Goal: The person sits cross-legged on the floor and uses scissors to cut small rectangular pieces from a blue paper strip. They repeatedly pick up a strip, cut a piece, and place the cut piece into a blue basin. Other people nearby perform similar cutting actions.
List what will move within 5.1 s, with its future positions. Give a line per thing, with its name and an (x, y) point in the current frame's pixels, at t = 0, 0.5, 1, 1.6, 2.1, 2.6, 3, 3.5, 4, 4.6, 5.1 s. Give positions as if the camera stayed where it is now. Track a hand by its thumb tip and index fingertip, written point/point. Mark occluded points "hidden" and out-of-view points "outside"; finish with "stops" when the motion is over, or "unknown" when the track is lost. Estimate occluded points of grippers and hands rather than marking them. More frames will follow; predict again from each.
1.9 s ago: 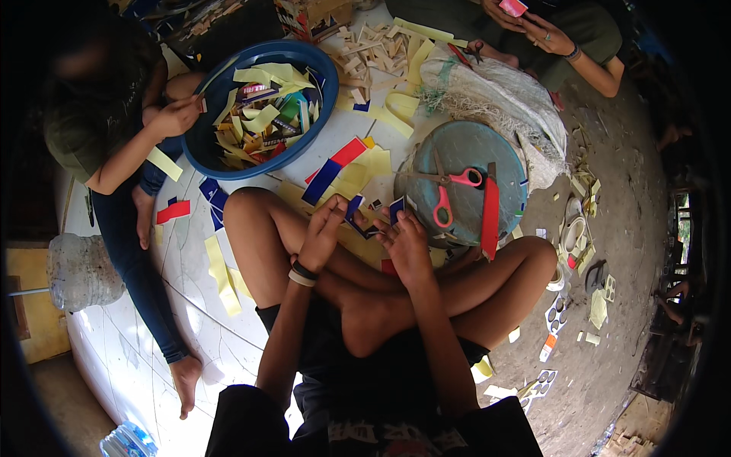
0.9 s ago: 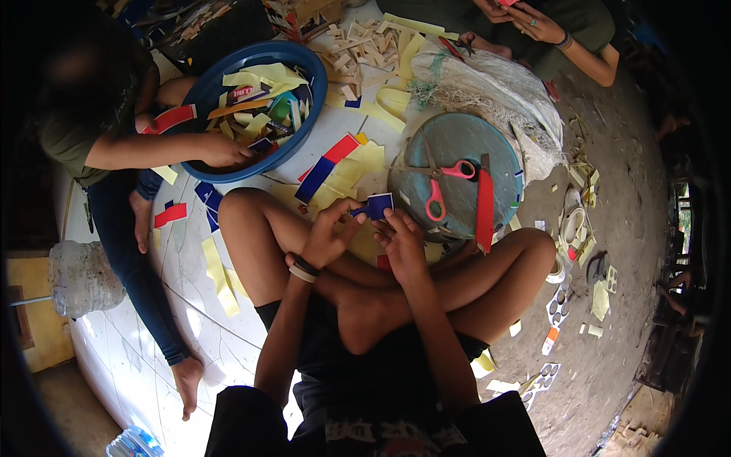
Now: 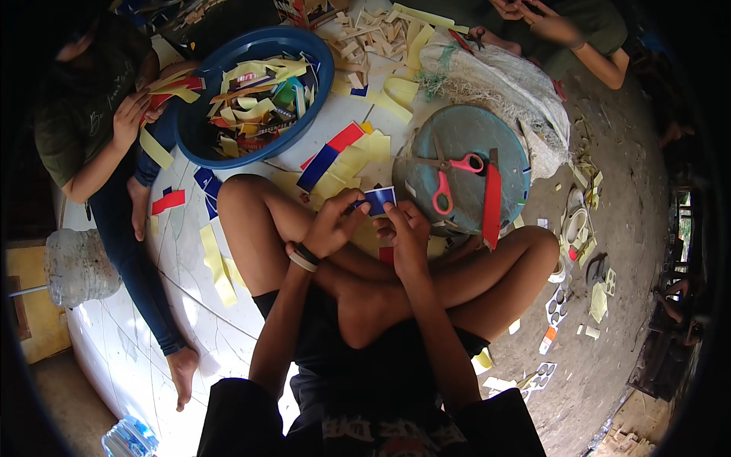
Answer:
cut blue sticker piece: (377, 201) (374, 201) (374, 203) (373, 205) (372, 207) (373, 207) (369, 214) (361, 213) (352, 186) (363, 216) (346, 195)
left hand: (367, 209)/(366, 209) (364, 208)/(362, 208) (365, 212)/(364, 213) (361, 207)/(364, 200) (361, 211)/(364, 195) (361, 210)/(366, 201) (360, 211)/(371, 218) (348, 208)/(361, 212) (339, 182)/(349, 182) (351, 191)/(346, 189) (340, 178)/(338, 174)
right hand: (387, 204)/(387, 208) (383, 205)/(382, 206) (372, 210)/(372, 200) (368, 217)/(370, 207) (370, 217)/(385, 206) (376, 222)/(370, 212) (379, 222)/(373, 212) (398, 212)/(394, 204) (364, 222)/(367, 212) (367, 237)/(376, 217) (438, 185)/(448, 152)

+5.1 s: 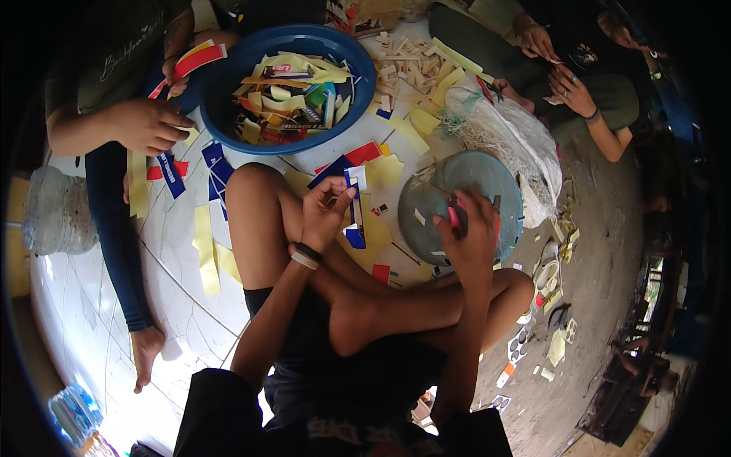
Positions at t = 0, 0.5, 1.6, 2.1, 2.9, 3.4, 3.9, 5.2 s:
pink-handled scissors: (455, 213) (399, 193) (257, 185) (171, 195) stops
cut blue sticker piece: (355, 208) (362, 212) (360, 212) (368, 209) (388, 230) (375, 222) (366, 223) (359, 222)
left hand: (354, 191)/(352, 186) (359, 194)/(353, 196) (353, 192)/(347, 191) (358, 197)/(354, 195) (365, 215)/(366, 204) (355, 226)/(355, 218) (367, 216)/(366, 217) (348, 201)/(352, 207)
right hand: (444, 217)/(461, 191) (395, 202)/(400, 182) (261, 191)/(271, 174) (373, 240)/(397, 220) (379, 231)/(382, 223) (379, 227)/(362, 223) (380, 222)/(367, 234) (354, 235)/(361, 229)

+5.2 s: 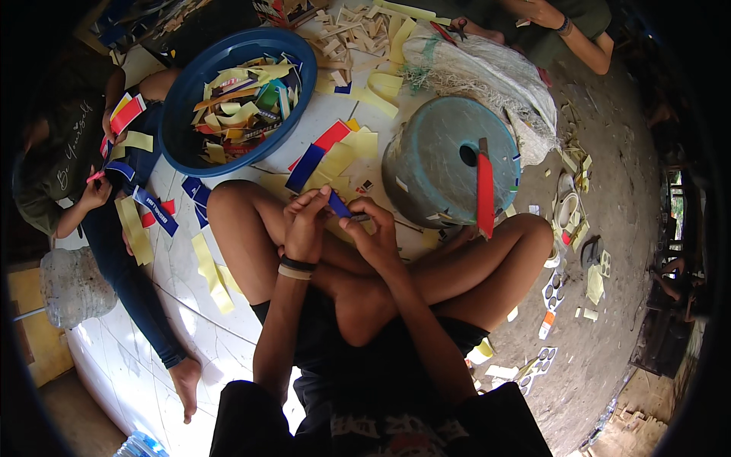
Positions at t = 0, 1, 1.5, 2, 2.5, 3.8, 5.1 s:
cut blue sticker piece: (342, 207) (356, 217) (355, 219) (360, 219) (341, 199) (390, 205) hidden
rectangular blue sticker strip: (305, 167) (305, 167) (305, 167) (305, 167) (305, 167) (357, 207) (443, 166)
left hand: (324, 190)/(331, 194) (346, 200)/(342, 220) (346, 203)/(337, 219) (356, 205)/(346, 222) (319, 176)/(326, 193) (355, 206)/(357, 202) (425, 171)/(434, 161)
right hand: (340, 222)/(346, 214) (363, 227)/(368, 231) (361, 224)/(369, 227) (363, 221)/(369, 232) (346, 214)/(352, 198) (374, 201)/(373, 196) (476, 204)/(496, 173)

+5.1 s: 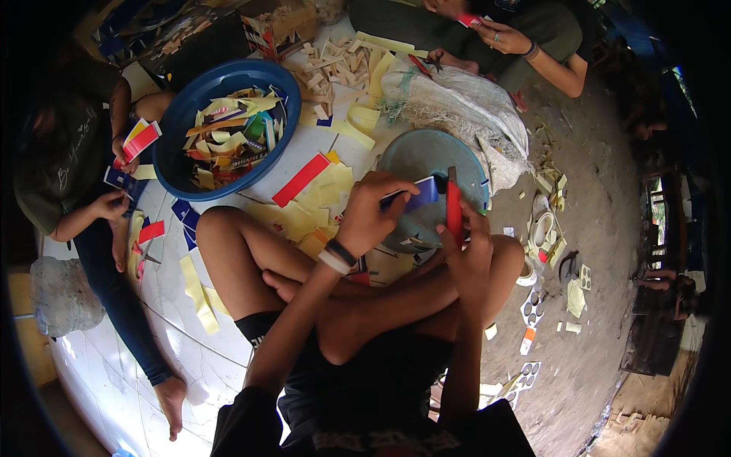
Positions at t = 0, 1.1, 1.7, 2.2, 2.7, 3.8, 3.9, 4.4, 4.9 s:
red-handled knife: (453, 208) (434, 211) (427, 206) (427, 212) (444, 241) (463, 213) stops
rectangular blue sticker strip: (413, 194) (409, 194) (409, 195) (411, 195) (410, 196) (380, 229) (373, 246) (358, 260) (364, 266)
left hand: (398, 199)/(406, 189) (403, 205)/(430, 183) (405, 203)/(430, 184) (404, 200)/(430, 184) (400, 199)/(427, 183) (373, 236)/(373, 229) (362, 250)/(365, 242) (358, 262)/(365, 253) (359, 267)/(370, 259)
right hand: (446, 228)/(464, 199) (449, 257)/(447, 210) (444, 255)/(439, 204) (443, 262)/(439, 210) (456, 274)/(458, 231) (401, 231)/(405, 205) (391, 243)/(393, 220) (368, 270)/(369, 250) (379, 265)/(379, 256)

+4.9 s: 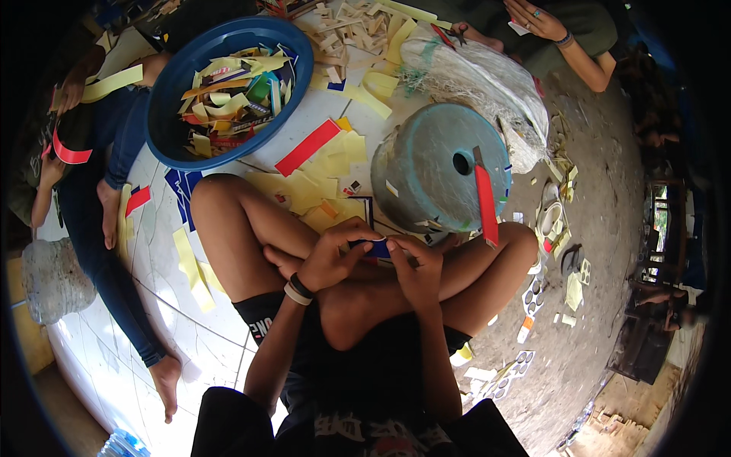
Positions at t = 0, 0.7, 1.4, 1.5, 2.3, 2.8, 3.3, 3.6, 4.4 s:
rectangular blue sticker strip: (376, 248) (362, 241) (360, 240) (360, 241) (360, 242) (371, 247) (371, 248) (365, 247) (364, 247)
right hand: (389, 245)/(390, 235) (380, 245)/(381, 231) (376, 245)/(375, 231) (378, 244)/(377, 231) (381, 241)/(381, 233) (379, 246)/(382, 236) (380, 249)/(385, 240) (382, 248)/(384, 241) (379, 244)/(381, 236)

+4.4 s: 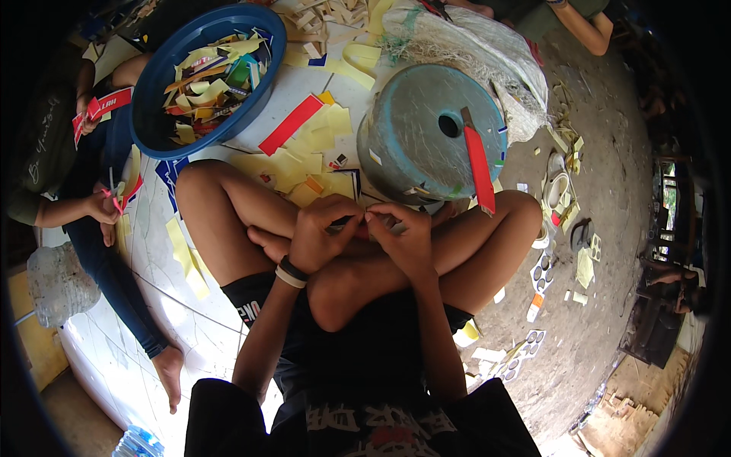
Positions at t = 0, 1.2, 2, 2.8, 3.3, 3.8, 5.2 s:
rectangular blue sticker strip: (352, 222) (359, 214) (356, 209) (359, 209) (367, 220) stops
left hand: (356, 219)/(359, 211) (355, 215)/(358, 207) (355, 210)/(355, 203) (346, 200)/(347, 188) (354, 209)/(355, 202) stops
right hand: (369, 218)/(370, 209) (371, 217)/(369, 206) (369, 208)/(379, 184) (371, 210)/(371, 197) (371, 211)/(369, 204) stops

